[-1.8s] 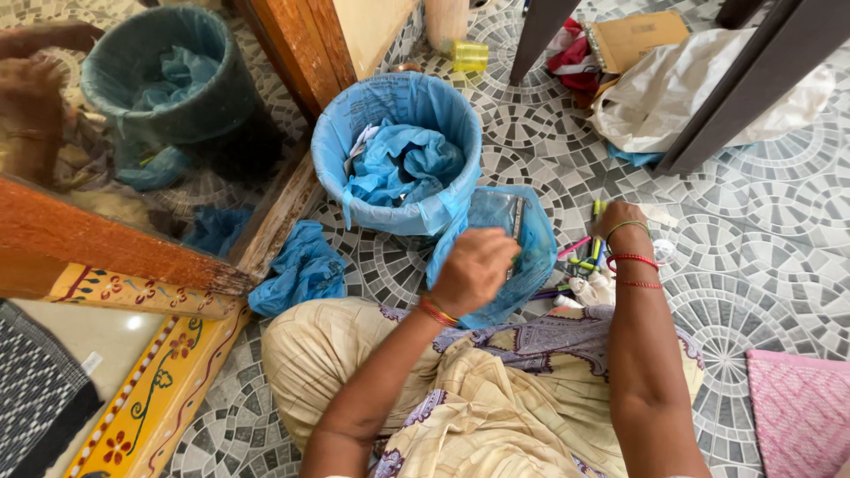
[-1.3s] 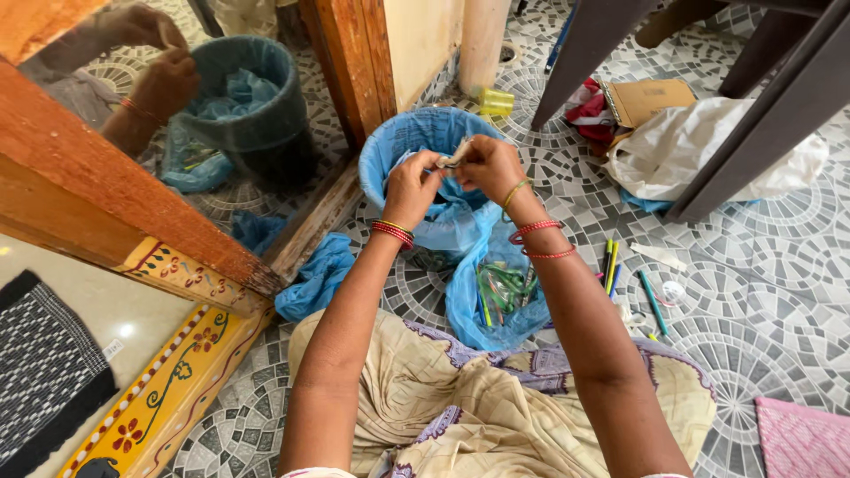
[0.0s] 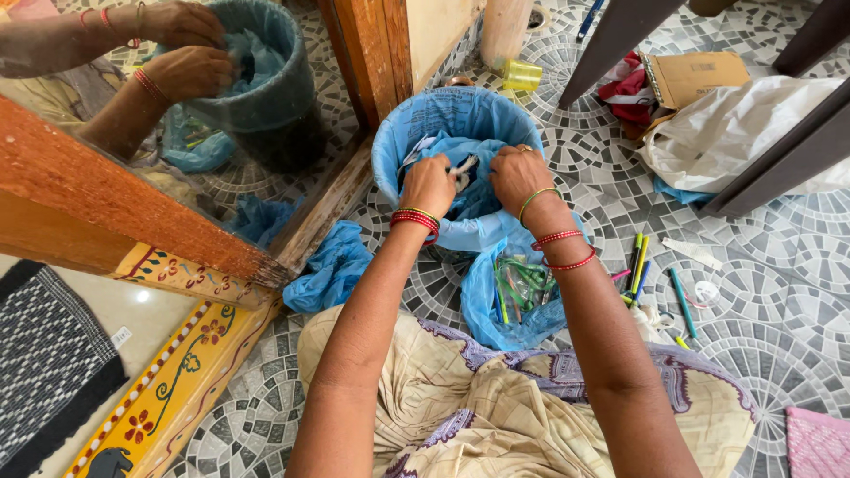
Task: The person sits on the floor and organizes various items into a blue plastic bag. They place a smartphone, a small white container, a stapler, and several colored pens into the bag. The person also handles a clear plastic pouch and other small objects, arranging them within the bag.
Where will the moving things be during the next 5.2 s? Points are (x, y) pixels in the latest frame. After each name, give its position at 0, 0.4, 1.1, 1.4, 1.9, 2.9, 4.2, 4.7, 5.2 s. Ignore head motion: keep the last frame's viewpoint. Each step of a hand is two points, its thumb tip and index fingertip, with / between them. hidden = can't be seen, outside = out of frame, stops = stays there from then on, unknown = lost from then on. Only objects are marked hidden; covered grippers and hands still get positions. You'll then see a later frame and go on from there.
left hand: (453, 174)/(447, 171) (464, 196)/(465, 179) (461, 153)/(463, 137) (476, 179)/(480, 176) (611, 338)/(624, 330) (455, 183)/(460, 166) (520, 252)/(530, 240) (546, 330)/(558, 325) (536, 343)/(557, 325)
right hand: (492, 176)/(498, 177) (492, 174)/(491, 173) (564, 185)/(565, 165) (692, 256)/(682, 251) (695, 290)/(690, 274) (651, 271)/(642, 259) (535, 260)/(526, 234) (609, 271)/(604, 261) (586, 323)/(583, 308)

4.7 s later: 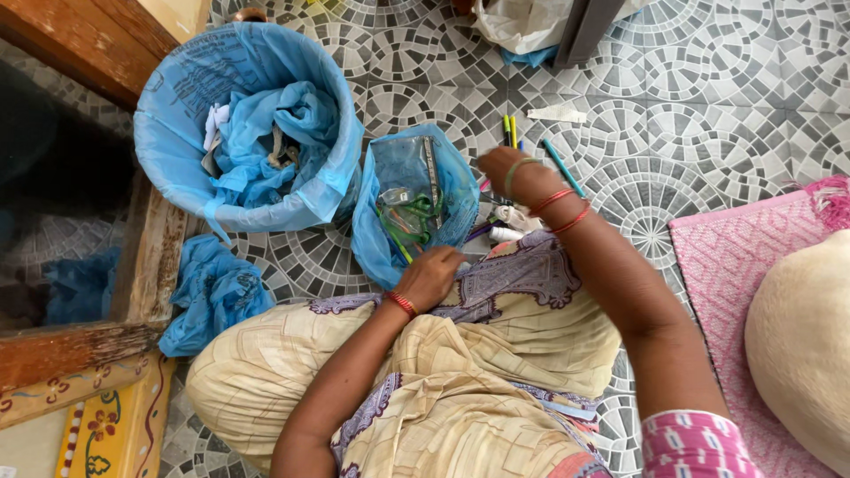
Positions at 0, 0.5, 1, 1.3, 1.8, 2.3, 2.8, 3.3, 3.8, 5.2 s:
white and green glue stick: (507, 235) (507, 236) (506, 237) (506, 238) (430, 211) (387, 201) (388, 203) (377, 202) (397, 191) (388, 256)
left hand: (452, 269)/(461, 259) (454, 280)/(467, 254) (458, 277)/(468, 269) (456, 264)/(462, 239) (440, 234)/(427, 216) (405, 219)/(396, 210) (408, 220)/(400, 211) (396, 219)/(387, 218) (408, 225)/(400, 209) (356, 206)/(361, 205)
right hand: (495, 180)/(487, 172) (497, 236)/(490, 222) (503, 235)/(498, 227) (495, 217)/(499, 204) (452, 213)/(458, 200) (490, 225)/(495, 219) (465, 194)/(485, 180) (425, 221)/(405, 197) (412, 232)/(394, 209) (444, 170)/(442, 160)

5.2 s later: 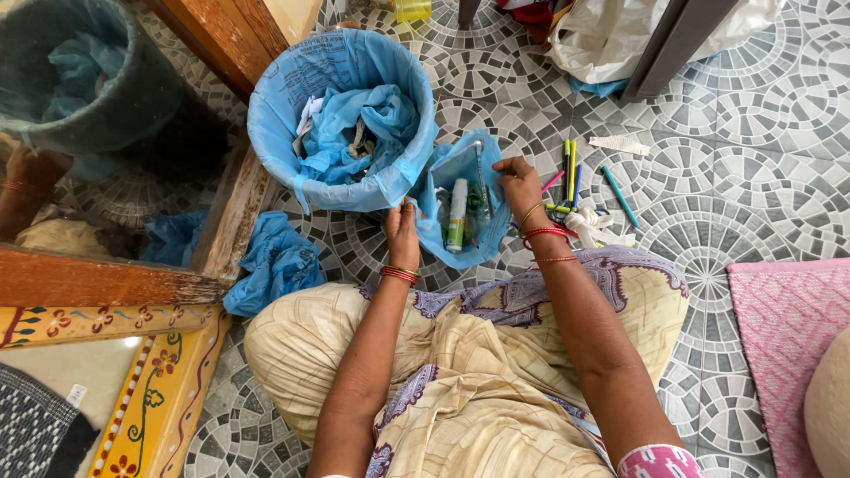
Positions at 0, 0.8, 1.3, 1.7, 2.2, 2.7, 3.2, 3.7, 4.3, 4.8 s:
small blue plastic bag: (460, 202) (464, 229) (460, 221) (459, 221) (461, 229) (470, 210) (457, 214) (440, 219) (442, 217) (449, 218)
left hand: (410, 200)/(415, 200) (431, 230)/(437, 226) (419, 229)/(406, 204) (426, 215)/(407, 204) (410, 248)/(412, 249) (438, 226)/(440, 211) (403, 205)/(408, 199) (402, 225)/(383, 219) (465, 231)/(456, 197) (445, 215)/(426, 180)
right hand: (497, 178)/(496, 168) (496, 194)/(496, 184) (492, 207)/(488, 166) (506, 194)/(503, 191) (514, 220)/(514, 203) (498, 182)/(497, 152) (490, 178)/(487, 160) (456, 222)/(443, 189) (491, 197)/(483, 170) (481, 203)/(478, 162)

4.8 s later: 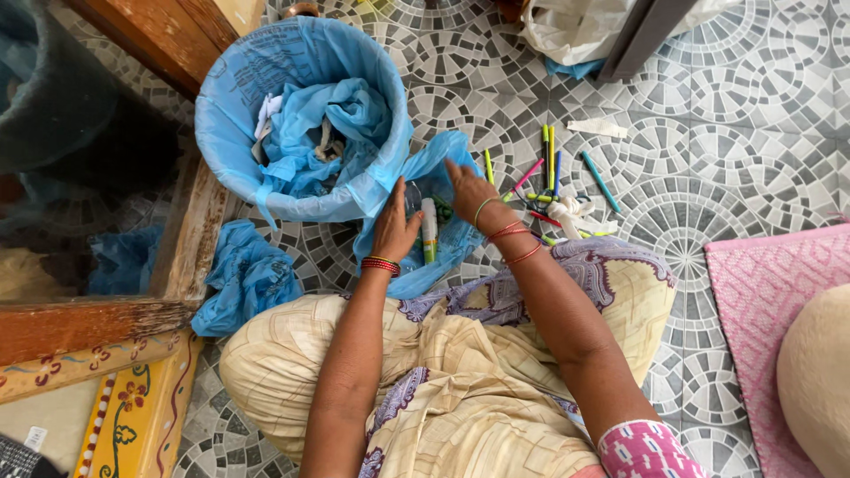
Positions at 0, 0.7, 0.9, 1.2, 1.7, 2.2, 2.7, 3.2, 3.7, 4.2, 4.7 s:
bunch of colored pens: (550, 158) (550, 158) (550, 158) (550, 158) (544, 144) (544, 154) (505, 203) (494, 142) (427, 186) (436, 210) (436, 210)
lime green pen: (489, 169) (489, 169) (489, 169) (489, 169) (489, 169) (489, 157) (500, 155) (489, 117) (422, 184) (411, 213) (411, 213)
left hand: (421, 213)/(399, 177) (455, 257)/(462, 250) (455, 256)/(462, 247) (459, 253)/(464, 242) (454, 226)/(453, 217) (511, 181)/(487, 158) (498, 166)/(501, 170) (502, 146)/(493, 137) (426, 205)/(410, 189) (513, 258)/(515, 246) (514, 246)/(523, 196)
right hand: (457, 198)/(451, 155) (498, 221)/(500, 218) (514, 186)/(518, 184) (543, 220)/(557, 206) (537, 162)/(541, 161) (531, 167)/(554, 156) (493, 178)/(506, 176) (479, 148)/(485, 142) (420, 205)/(428, 183) (541, 161)/(541, 162) (577, 204)/(602, 177)

